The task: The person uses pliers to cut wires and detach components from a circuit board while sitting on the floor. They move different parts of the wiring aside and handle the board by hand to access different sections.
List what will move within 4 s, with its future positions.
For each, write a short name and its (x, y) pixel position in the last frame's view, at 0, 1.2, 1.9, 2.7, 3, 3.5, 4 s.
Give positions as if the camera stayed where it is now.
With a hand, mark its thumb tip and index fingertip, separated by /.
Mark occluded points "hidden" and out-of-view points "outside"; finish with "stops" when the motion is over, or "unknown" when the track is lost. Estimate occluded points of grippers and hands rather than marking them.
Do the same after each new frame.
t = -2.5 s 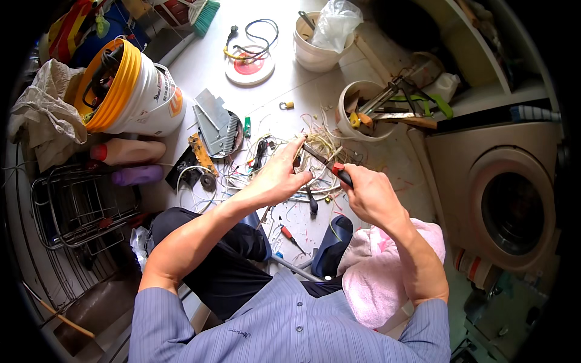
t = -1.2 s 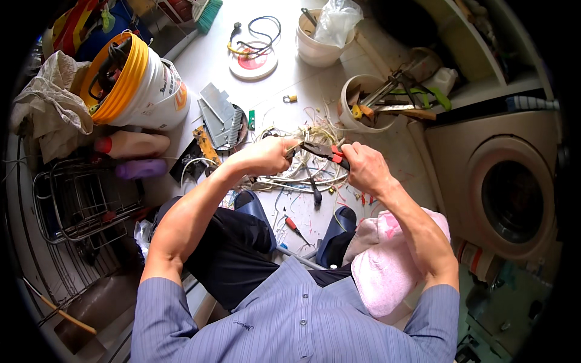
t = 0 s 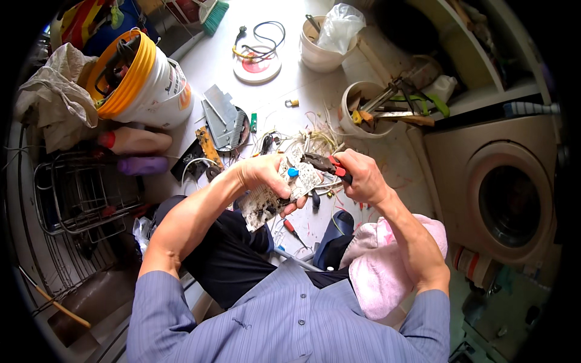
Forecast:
red and black pliers: (332, 166) (328, 153) (372, 135) (384, 130) (380, 130) (374, 132) (365, 139)
white circuit board with green back: (278, 193) (287, 153) (339, 137) (352, 135) (348, 135) (343, 138) (338, 149)
small green circuit board fragment: hidden hidden (304, 146) (310, 156) (308, 154) hidden hidden
left hand: (286, 196)/(316, 184) (282, 116)/(302, 122) (297, 134)/(315, 125) (308, 157)/(320, 142) (304, 148)/(313, 138) (181, 155)/(184, 146) (215, 186)/(215, 185)
right hand: (345, 174)/(337, 160) (332, 173)/(335, 169) (356, 146)/(355, 143) (370, 141)/(369, 139) (368, 142)/(367, 138) (364, 143)/(361, 138) (354, 150)/(352, 146)

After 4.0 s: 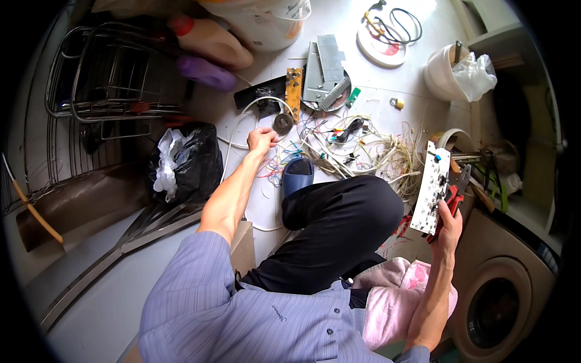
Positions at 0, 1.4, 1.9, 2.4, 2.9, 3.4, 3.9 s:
red and black pliers: (455, 198) (443, 195) (440, 216) (374, 272) (387, 296) (387, 310) (385, 315)
white circuit board with green back: (430, 189) (419, 189) (403, 218) (345, 274) (343, 294) stops
small green circuit board fragment: hidden hidden (306, 107) (406, 207) (404, 297) (391, 294) (385, 291)
left hand: (273, 133)/(273, 131) (276, 132)/(272, 130) (301, 109)/(309, 107) (400, 210)/(409, 202) (401, 297)/(410, 289) (388, 296)/(395, 288) (381, 296)/(386, 285)
right hand: (442, 201)/(440, 194) (433, 200)/(431, 196) (421, 235)/(423, 221) (360, 292)/(363, 275) (375, 308)/(379, 299) (376, 323)/(375, 312) (376, 328)/(371, 320)

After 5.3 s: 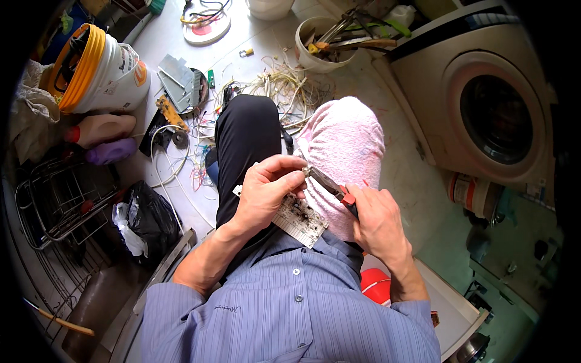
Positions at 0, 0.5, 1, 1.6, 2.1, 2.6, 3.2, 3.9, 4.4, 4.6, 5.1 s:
red and black pliers: (340, 192) (340, 193) (342, 197) (341, 199) (338, 201) (341, 198) (334, 189) (356, 168) (351, 165) (349, 163) (302, 159)
white circuit board with green back: (290, 212) (290, 212) (290, 212) (290, 212) (290, 212) (290, 212) (290, 212) (290, 212) (290, 212) (290, 212) (283, 192)
left hand: (299, 175)/(304, 167) (304, 183)/(305, 172) (302, 176)/(310, 168) (302, 181)/(308, 170) (302, 182)/(306, 171) (301, 177)/(305, 167) (300, 177)/(306, 164) (205, 142)/(206, 143) (190, 121)/(190, 117) (198, 116)/(201, 116) (219, 115)/(220, 116)
right hand: (360, 212)/(351, 186) (360, 205)/(358, 199) (346, 217)/(345, 203) (347, 219)/(346, 200) (345, 219)/(344, 202) (347, 215)/(347, 202) (338, 208)/(340, 199) (347, 182)/(347, 183) (344, 179)/(343, 178) (341, 181)/(340, 179) (295, 186)/(297, 170)

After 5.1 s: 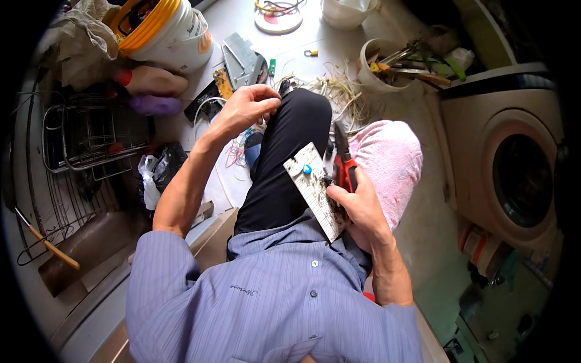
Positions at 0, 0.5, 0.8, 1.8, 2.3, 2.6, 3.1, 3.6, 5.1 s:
red and black pliers: (345, 165) (392, 111) (398, 87) (365, 95) (360, 92) (361, 89) (358, 88) (353, 93) (347, 95)
white circuit board with green back: (317, 191) (356, 134) (348, 130) (332, 128) (332, 123) (332, 119) (328, 118) (328, 126) (293, 73)
left hand: (280, 102)/(280, 103) (357, 107)/(362, 104) (348, 101)/(354, 100) (324, 95)/(328, 100) (326, 95)/(328, 97) (327, 101)/(331, 98) (329, 105)/(333, 102) (328, 107)/(330, 110) (295, 49)/(313, 60)
right hand: (332, 187)/(337, 174) (371, 131)/(378, 125) (378, 106)/(386, 98) (355, 109)/(355, 110) (351, 109)/(349, 103) (350, 106)/(348, 101) (348, 103)/(346, 100) (344, 107)/(344, 106) (346, 106)/(339, 103)

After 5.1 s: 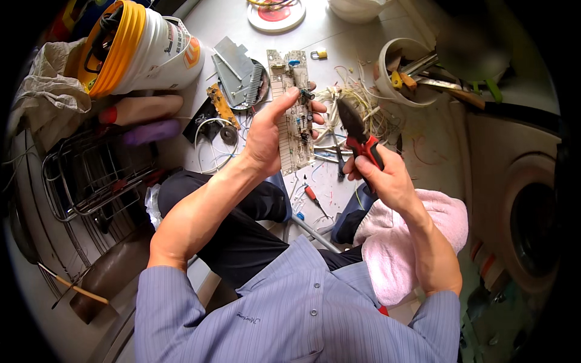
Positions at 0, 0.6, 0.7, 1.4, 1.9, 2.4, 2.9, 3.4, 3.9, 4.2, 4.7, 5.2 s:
red and black pliers: (361, 142) (330, 166) (330, 166) (325, 171) (326, 175) (338, 179) (356, 155) (302, 147) (244, 151) (247, 152) (248, 152) (257, 151)
white circuit board with green back: (292, 111) (284, 120) (284, 121) (288, 122) (300, 131) (314, 117) (292, 96) (380, 79) (388, 48) (379, 40) (395, 52) (379, 38)
left hand: (290, 87)/(316, 94) (279, 81)/(303, 104) (282, 83)/(303, 107) (292, 86)/(305, 111) (316, 110)/(315, 123) (320, 123)/(330, 129) (304, 94)/(322, 95) (378, 117)/(379, 108) (380, 98)/(376, 94) (377, 95)/(373, 91) (385, 108)/(379, 100) (393, 93)/(378, 86)
right hand: (358, 160)/(351, 150) (355, 170)/(346, 148) (353, 171)/(345, 148) (346, 175)/(340, 152) (353, 178)/(349, 164) (346, 191)/(348, 185) (348, 171)/(351, 175) (302, 160)/(309, 162) (248, 161)/(253, 166) (248, 158)/(251, 164) (249, 159)/(249, 163) (261, 160)/(267, 162)

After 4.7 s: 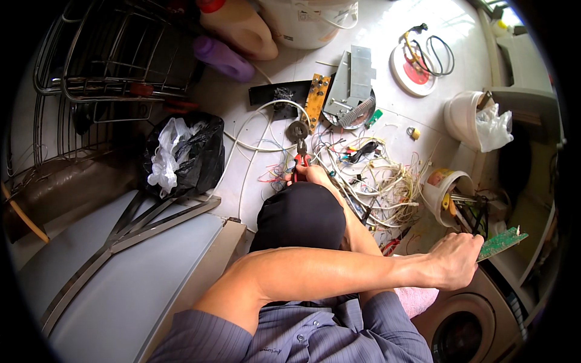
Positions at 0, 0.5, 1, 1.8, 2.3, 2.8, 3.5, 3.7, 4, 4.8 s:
red and black pliers: (301, 159) (318, 170) (417, 201) (441, 252) (443, 248) (442, 246) (440, 240) (439, 238) stops
white circuit board with green back: (495, 247) (496, 233) (519, 209) (442, 221) (439, 220) (437, 218) (432, 214) (430, 214) (427, 213) (425, 212)
left hand: (470, 262)/(468, 252) (478, 259)/(473, 245) (501, 234)/(494, 230) (292, 147)/(293, 142) (291, 147)/(293, 145) (291, 148)/(294, 145) (293, 146)/(292, 141) (297, 149)/(297, 143) (298, 147)/(298, 145) (315, 127)/(313, 120)
right hand: (298, 165)/(295, 169) (318, 181)/(318, 185) (430, 193)/(414, 184) (431, 254)/(436, 238) (431, 253)/(435, 236) (430, 250)/(431, 236) (430, 245)/(431, 229) (429, 244)/(428, 230) (426, 243)/(424, 231) (425, 240)/(424, 231)

